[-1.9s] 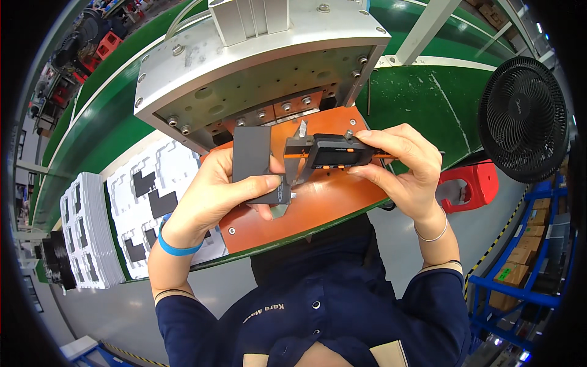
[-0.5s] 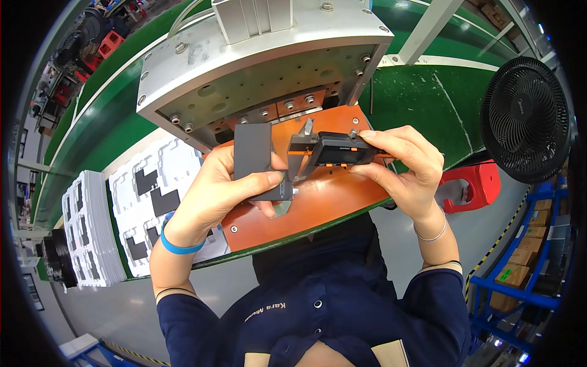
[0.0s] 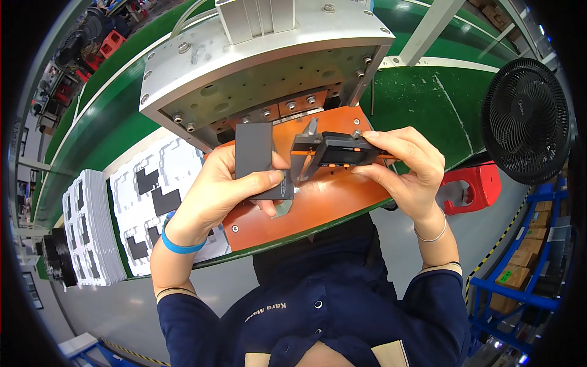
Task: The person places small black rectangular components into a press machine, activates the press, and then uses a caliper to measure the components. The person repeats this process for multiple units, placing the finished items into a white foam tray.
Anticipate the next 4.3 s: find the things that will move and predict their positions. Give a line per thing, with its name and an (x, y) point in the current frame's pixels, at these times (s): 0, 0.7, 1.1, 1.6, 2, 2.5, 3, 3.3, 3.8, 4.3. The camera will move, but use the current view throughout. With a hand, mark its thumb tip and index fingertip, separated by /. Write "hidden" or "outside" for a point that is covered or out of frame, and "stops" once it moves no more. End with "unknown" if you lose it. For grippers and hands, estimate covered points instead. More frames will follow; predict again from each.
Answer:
digital caliper: (344, 152) (341, 159) (341, 161) (433, 126) (422, 116) (412, 111) (409, 107) (407, 110) (410, 114) (406, 117)
black L-shaped component: (259, 165) (258, 165) (258, 165) (236, 171) (122, 185) (129, 191) (124, 195) stops
black L-shaped component: (166, 201) (166, 201) (166, 201) (166, 201) (166, 201) (166, 201) (171, 201) (170, 197) (339, 187) (309, 175)
left hand: (278, 174)/(281, 166) (278, 172)/(281, 164) (278, 172)/(281, 164) (251, 180)/(265, 167) (119, 192)/(118, 177) (140, 201)/(130, 189) (174, 208)/(169, 189) (177, 207)/(173, 187) (315, 205)/(344, 168) (311, 233)/(317, 193)
right hand: (355, 169)/(364, 132) (354, 176)/(363, 140) (355, 179)/(362, 143) (429, 146)/(440, 119) (421, 123)/(426, 113) (410, 116)/(415, 104) (416, 111)/(420, 102) (414, 111)/(418, 103) (417, 108)/(422, 100) (320, 161)/(305, 153)

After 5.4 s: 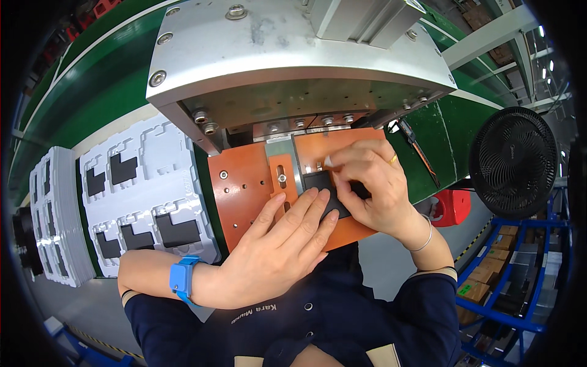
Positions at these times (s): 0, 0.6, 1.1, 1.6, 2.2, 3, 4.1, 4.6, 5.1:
black L-shaped component: (328, 195) (327, 194) (325, 193) (326, 196) (315, 167) (313, 169) (325, 178) (324, 188) (324, 187)
right hand: (339, 179)/(333, 169) (345, 178)/(333, 165) (335, 177)/(322, 160) (343, 220)/(343, 186) (337, 189)/(334, 165) (337, 190)/(339, 167) (338, 194)/(344, 175) (338, 198)/(345, 182) (338, 196)/(346, 180)

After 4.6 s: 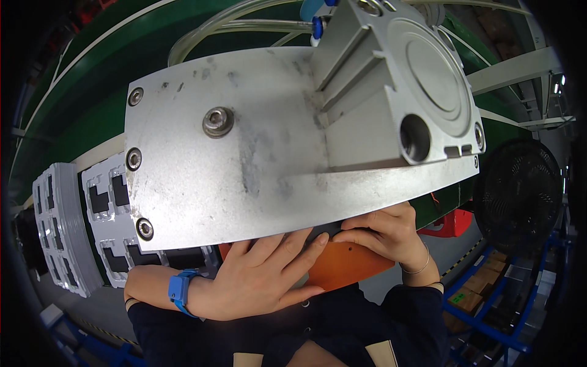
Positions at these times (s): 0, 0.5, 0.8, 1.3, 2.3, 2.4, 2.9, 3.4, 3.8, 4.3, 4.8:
digital caliper: (433, 196) (433, 196) (433, 196) (433, 196) (433, 196) (433, 196) (413, 157) (428, 164) (381, 220) (374, 222) (371, 225)
black L-shaped component: (326, 230) (325, 230) (324, 231) (326, 223) (321, 305) (327, 311) (291, 236) (290, 227) (286, 231) stops
left hand: (314, 293)/(320, 241) (315, 293)/(319, 241) (314, 293)/(318, 241) (314, 286)/(319, 237) (308, 287)/(316, 271) (325, 313)/(327, 301) (325, 254)/(321, 234) (314, 238)/(312, 227) (309, 244)/(307, 230) stops
right hand: (338, 241)/(347, 227) (338, 239)/(347, 225) (336, 240)/(346, 226) (336, 239)/(349, 225) (357, 284)/(360, 290) (359, 283)/(357, 290) (421, 174)/(424, 166) (431, 182)/(443, 164) (387, 237)/(415, 210) (377, 239)/(404, 213) (376, 239)/(401, 218)

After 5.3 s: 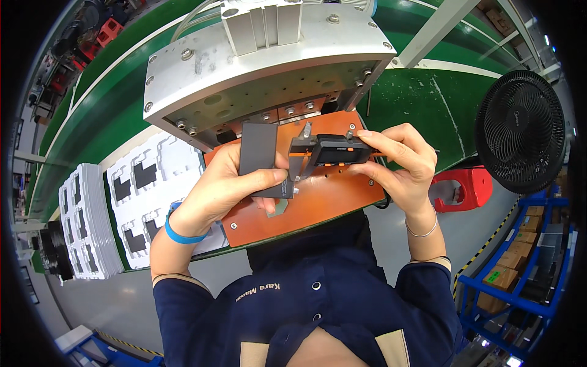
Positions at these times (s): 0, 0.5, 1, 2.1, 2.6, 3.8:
digital caliper: (340, 152) (340, 161) (339, 165) (410, 115) (409, 116) (392, 116)
black L-shaped component: (262, 164) (261, 163) (261, 163) (177, 161) stops
black L-shaped component: (144, 175) (144, 175) (144, 175) (144, 175) (144, 175) (344, 145)
left hand: (281, 171)/(282, 165) (280, 171)/(281, 163) (279, 172)/(281, 164) (179, 173)/(168, 147) (177, 169)/(166, 153) (223, 204)/(229, 209)
right hand: (350, 167)/(358, 130) (349, 174)/(357, 139) (349, 177)/(357, 142) (408, 122)/(417, 112) (407, 122)/(415, 110) (348, 162)/(344, 141)

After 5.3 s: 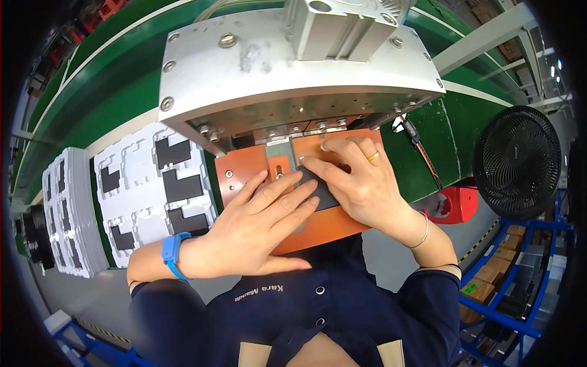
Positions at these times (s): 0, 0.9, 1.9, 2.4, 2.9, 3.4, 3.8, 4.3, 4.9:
black L-shaped component: (321, 188) (324, 191) (311, 187) (310, 176) (311, 183) (314, 182) (313, 182) (309, 176) (300, 157)
left hand: (305, 267)/(311, 205) (306, 263)/(311, 204) (298, 264)/(306, 193) (298, 260)/(303, 187) (301, 262)/(304, 191) (304, 261)/(308, 193) (305, 258)/(308, 192) (304, 250)/(308, 187) (300, 233)/(305, 181)
right hand: (329, 173)/(314, 158) (337, 175)/(323, 161) (335, 202)/(335, 178) (333, 185)/(332, 164) (331, 188)/(334, 168) (332, 187)/(338, 170) (331, 187)/(341, 170) (332, 185)/(343, 167) (328, 179)/(340, 162)

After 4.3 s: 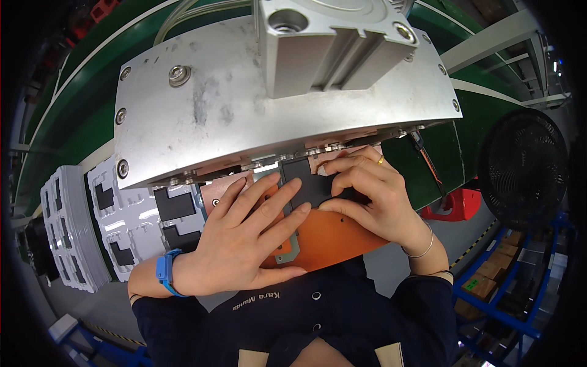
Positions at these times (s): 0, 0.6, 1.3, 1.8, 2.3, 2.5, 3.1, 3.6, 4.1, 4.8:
digital caliper: (422, 150) (422, 150) (422, 150) (416, 141) (412, 175) (367, 200) (366, 198) (366, 202) (363, 208) (362, 209)
black L-shaped component: (307, 184) (306, 180) (309, 287) (285, 204) (273, 207) stops
left hand: (300, 272)/(302, 210) (295, 255)/(300, 204) (312, 271)/(323, 253) (301, 226)/(298, 194) (295, 223)/(288, 200) (299, 224)/(295, 202) (297, 226)/(294, 206) (299, 226)/(296, 206) (293, 222)/(290, 203) (296, 222)/(292, 203)
right hand: (328, 207)/(340, 190) (324, 201)/(337, 184) (352, 268)/(346, 272) (420, 155)/(427, 145) (410, 196)/(430, 165) (380, 214)/(398, 185) (377, 213)/(396, 185) (377, 213)/(396, 188) (374, 218)/(393, 193) (374, 218)/(392, 192)

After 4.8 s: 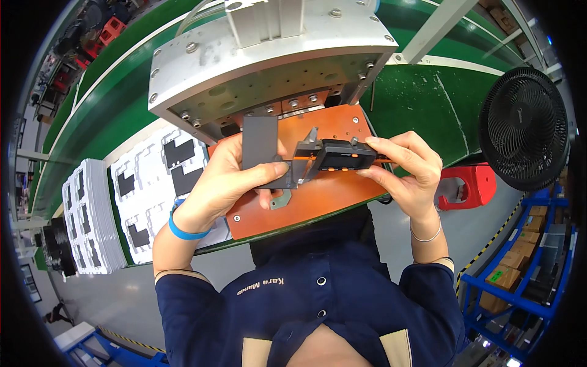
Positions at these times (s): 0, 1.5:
digital caliper: (346, 157) (420, 111)
black L-shaped component: (264, 156) (146, 172)
left hand: (284, 166)/(282, 154) (200, 189)/(198, 172)
right hand: (361, 168)/(369, 135) (418, 116)/(426, 105)

